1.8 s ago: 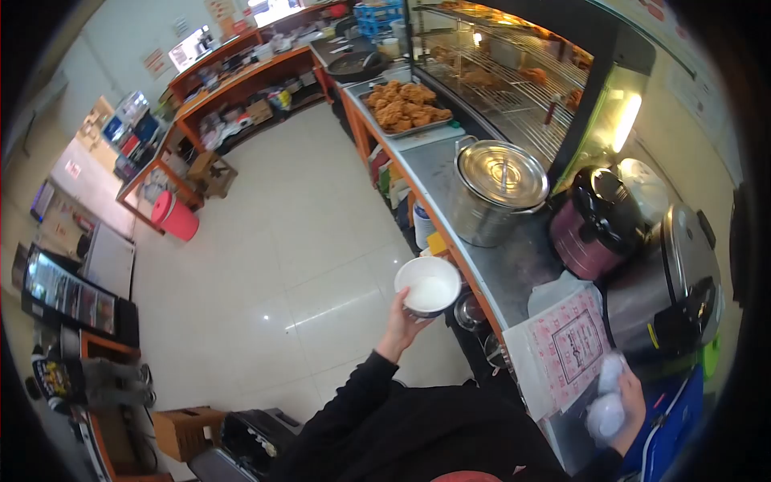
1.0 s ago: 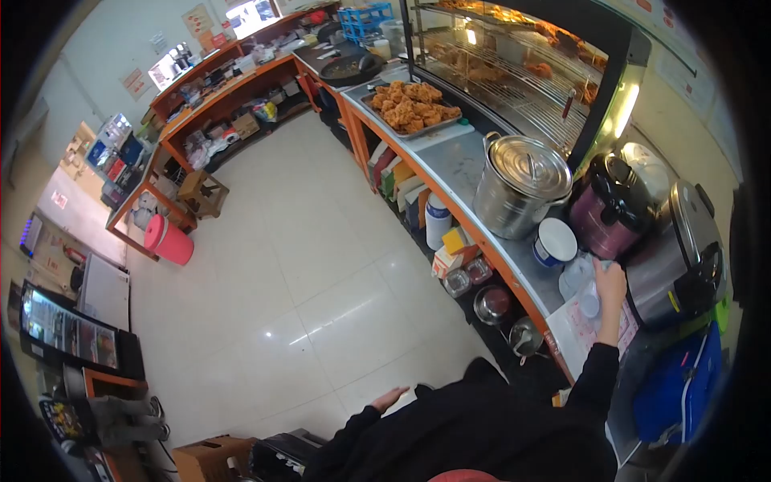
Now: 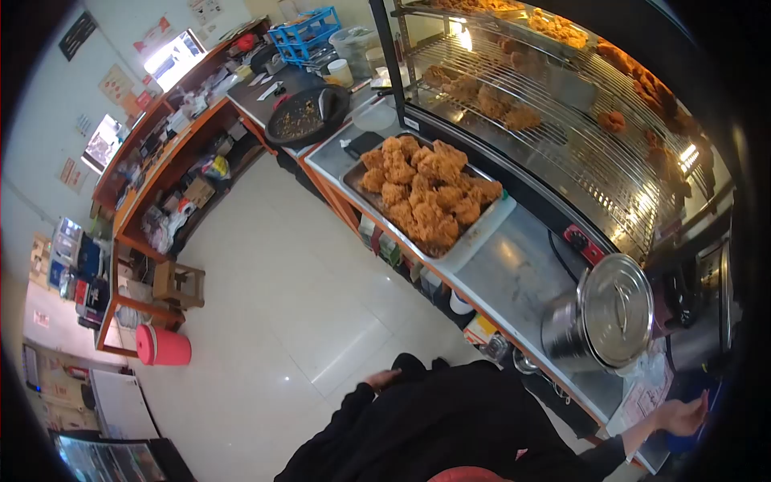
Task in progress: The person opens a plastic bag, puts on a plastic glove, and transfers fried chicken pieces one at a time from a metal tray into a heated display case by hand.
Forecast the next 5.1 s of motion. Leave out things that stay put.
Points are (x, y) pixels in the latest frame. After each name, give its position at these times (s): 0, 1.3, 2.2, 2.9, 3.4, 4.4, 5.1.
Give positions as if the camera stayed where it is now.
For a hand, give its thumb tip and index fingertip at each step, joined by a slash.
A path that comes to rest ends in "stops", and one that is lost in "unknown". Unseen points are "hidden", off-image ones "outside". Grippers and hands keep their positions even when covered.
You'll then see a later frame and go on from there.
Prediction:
clear plastic glove: hidden hidden (357, 112) (401, 112) (389, 114) (393, 80) (359, 100)
left hand: (403, 372)/(397, 372) (382, 77)/(381, 79) (335, 116)/(337, 107) (373, 91)/(380, 85) (386, 116)/(400, 97) (390, 62)/(396, 59) (339, 121)/(343, 119)

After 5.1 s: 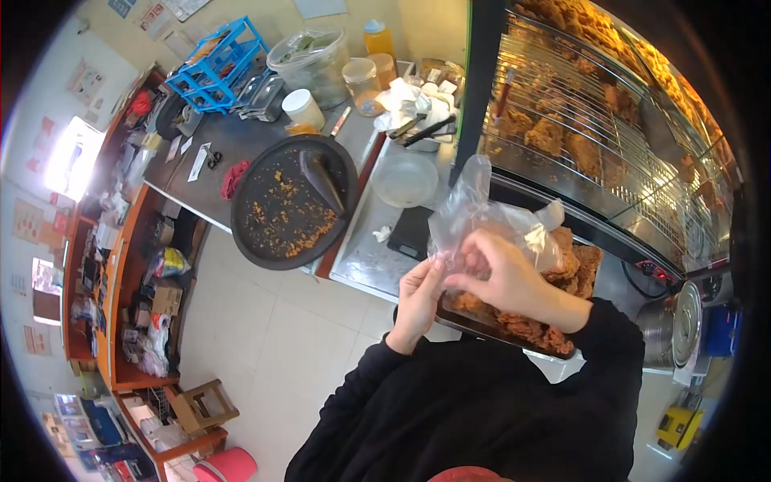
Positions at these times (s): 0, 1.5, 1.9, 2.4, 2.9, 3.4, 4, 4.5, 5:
clear plastic glove: (482, 223) (413, 206) (388, 201) (396, 191) (388, 208) (406, 199) (422, 186) (405, 213) hidden
left hand: (443, 263)/(449, 256) (373, 211)/(374, 205) (381, 221)/(379, 208) (380, 216)/(385, 211) (367, 211)/(359, 220) (375, 237)/(368, 238) (393, 229)/(387, 226) (384, 187)/(386, 175) (380, 222)/(365, 206)
right hand: (458, 275)/(468, 257) (391, 241)/(401, 235) (394, 228)/(403, 222) (393, 227)/(395, 219) (409, 214)/(403, 204) (397, 207)/(398, 196) (452, 181)/(422, 162) (427, 184)/(387, 174) (463, 190)/(422, 170)

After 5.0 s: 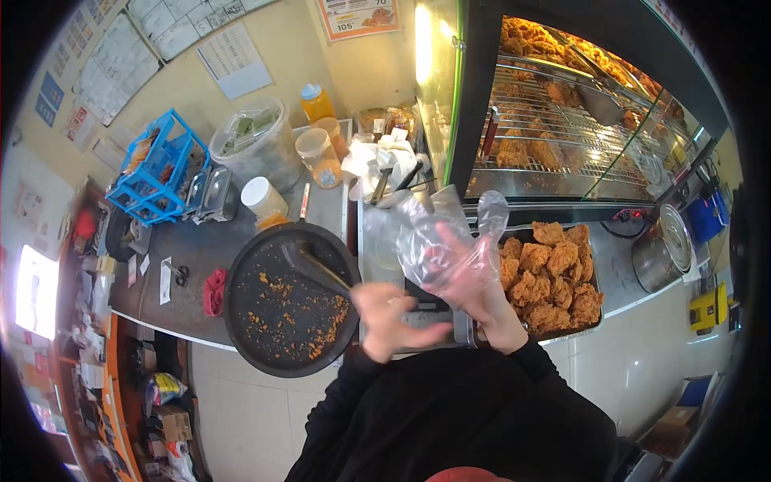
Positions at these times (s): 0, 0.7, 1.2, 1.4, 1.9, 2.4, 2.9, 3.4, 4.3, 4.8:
clear plastic glove: hidden hidden hidden hidden hidden (420, 187) (527, 247) (638, 253) (670, 257) (661, 255)
left hand: (436, 297)/(420, 288) (480, 352)/(482, 342) (378, 171)/(376, 169) (375, 171)/(372, 171) (376, 126)/(368, 129) (401, 178)/(391, 172) (478, 246)/(496, 239) (631, 258)/(626, 227) (654, 268)/(665, 261) (650, 273)/(667, 266)
right hand: (492, 237)/(440, 230) (488, 221)/(445, 204) (454, 232)/(439, 228) (471, 230)/(459, 225) (479, 229)/(467, 224) (444, 202)/(450, 178) (571, 229)/(558, 229) (651, 267)/(640, 258) (679, 259)/(676, 240) (663, 260)/(659, 237)

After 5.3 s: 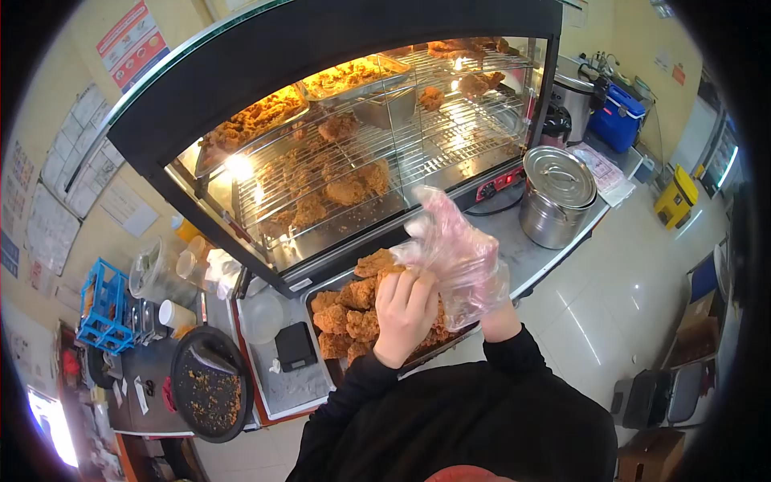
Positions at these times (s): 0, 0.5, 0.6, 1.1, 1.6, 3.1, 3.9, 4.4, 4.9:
clear plastic glove: (443, 247) (472, 255) hidden hidden hidden hidden hidden hidden hidden
small fried chicken piece: (430, 98) (430, 98) (430, 98) (430, 98) (430, 98) (478, 100) hidden hidden hidden
fried chicken piece: hidden hidden hidden hidden hidden hidden (387, 285) (473, 147) (492, 127)
left hand: (429, 284)/(431, 274) (425, 240)/(418, 206) (440, 233)/(433, 198) (551, 217)/(545, 202) (560, 192)/(561, 188) (458, 256)/(457, 255) (338, 381)/(336, 379) (331, 379)/(326, 377) (361, 363)/(354, 363)
right hand: (478, 241)/(434, 214) (448, 253)/(435, 227) (461, 249)/(448, 218) (567, 165)/(508, 155) (556, 136)/(535, 122) (483, 99)/(479, 95) (394, 290)/(377, 275) (479, 133)/(469, 134) (492, 123)/(489, 128)

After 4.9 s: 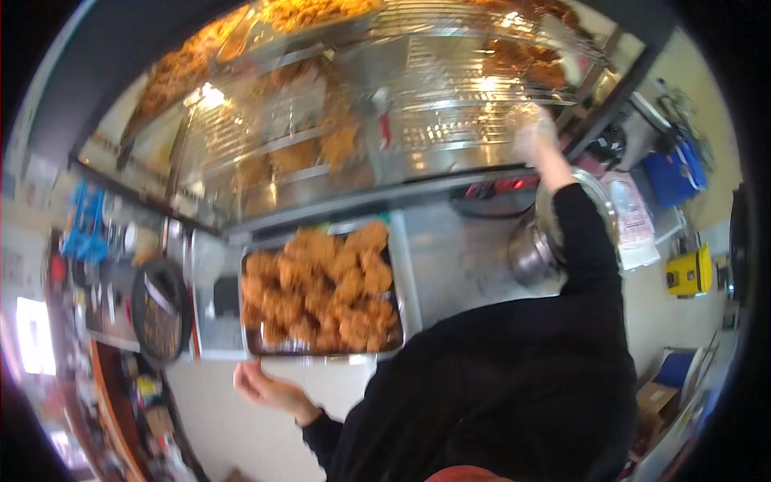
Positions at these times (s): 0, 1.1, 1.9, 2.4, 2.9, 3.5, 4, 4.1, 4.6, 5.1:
fried chicken piece: (377, 277) (513, 117) hidden hidden hidden hidden hidden hidden hidden hidden
fried chicken piece: (349, 287) (349, 287) (342, 274) (512, 129) (454, 71) hidden hidden hidden hidden hidden
large fried chicken piece: (311, 247) (311, 247) (311, 247) (311, 247) (311, 247) (311, 247) (357, 227) (416, 190) (443, 80) hidden
left hand: (245, 370)/(242, 365) (237, 364)/(236, 360) (240, 363)/(239, 359) (252, 340)/(253, 338) (260, 346)/(260, 343) (253, 342)/(252, 339) (239, 350)/(238, 347) (238, 347)/(237, 345) (253, 345)/(253, 343) (249, 363)/(249, 361)
right hand: (524, 113)/(516, 118) (506, 122)/(505, 116) (351, 276)/(342, 265) (523, 120)/(512, 114) (466, 103)/(469, 102) (337, 260)/(322, 238) (373, 216)/(357, 210) (436, 180)/(420, 176) (458, 106)/(459, 93) (439, 123)/(447, 105)

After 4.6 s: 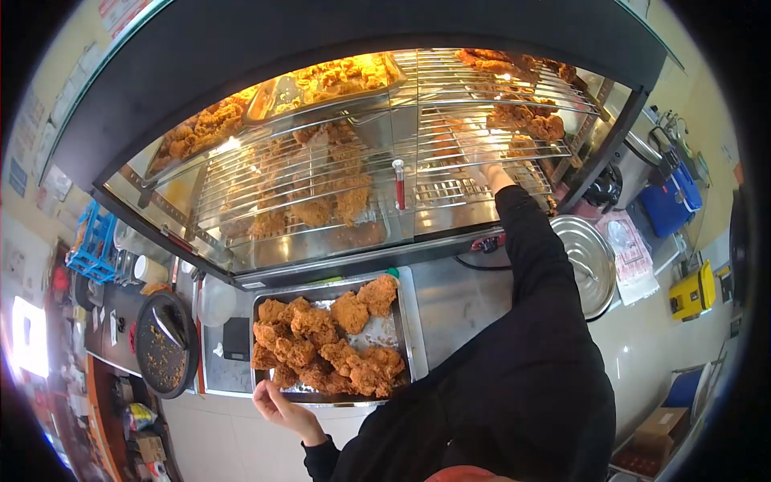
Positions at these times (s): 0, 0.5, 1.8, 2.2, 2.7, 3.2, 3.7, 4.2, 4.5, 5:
large fried chicken piece: (451, 137) hidden hidden hidden hidden hidden hidden hidden (431, 136) (431, 136)
fried chicken piece: (349, 312) (349, 312) (442, 185) (441, 188) (437, 175) stops
fried chicken piece: (378, 294) (378, 294) (378, 294) (378, 294) (366, 299) (346, 304) (352, 329) (357, 324) (461, 230) (471, 168)
left hand: (267, 387)/(268, 384) (262, 403)/(261, 401) (260, 397)/(258, 394) (256, 402)/(256, 399) (257, 397)/(256, 394) (254, 402)/(254, 400) (255, 396)/(255, 393) (249, 400)/(250, 398) (256, 388)/(258, 386) (267, 389)/(266, 386)
right hand: (464, 163)/(465, 150) (446, 181)/(454, 163) (428, 193)/(430, 179) (431, 187)/(435, 184) (363, 304)/(364, 300) (356, 308)/(351, 301) (367, 328)/(349, 317) (371, 335)/(357, 318) (473, 236)/(460, 236) (478, 170)/(473, 165)

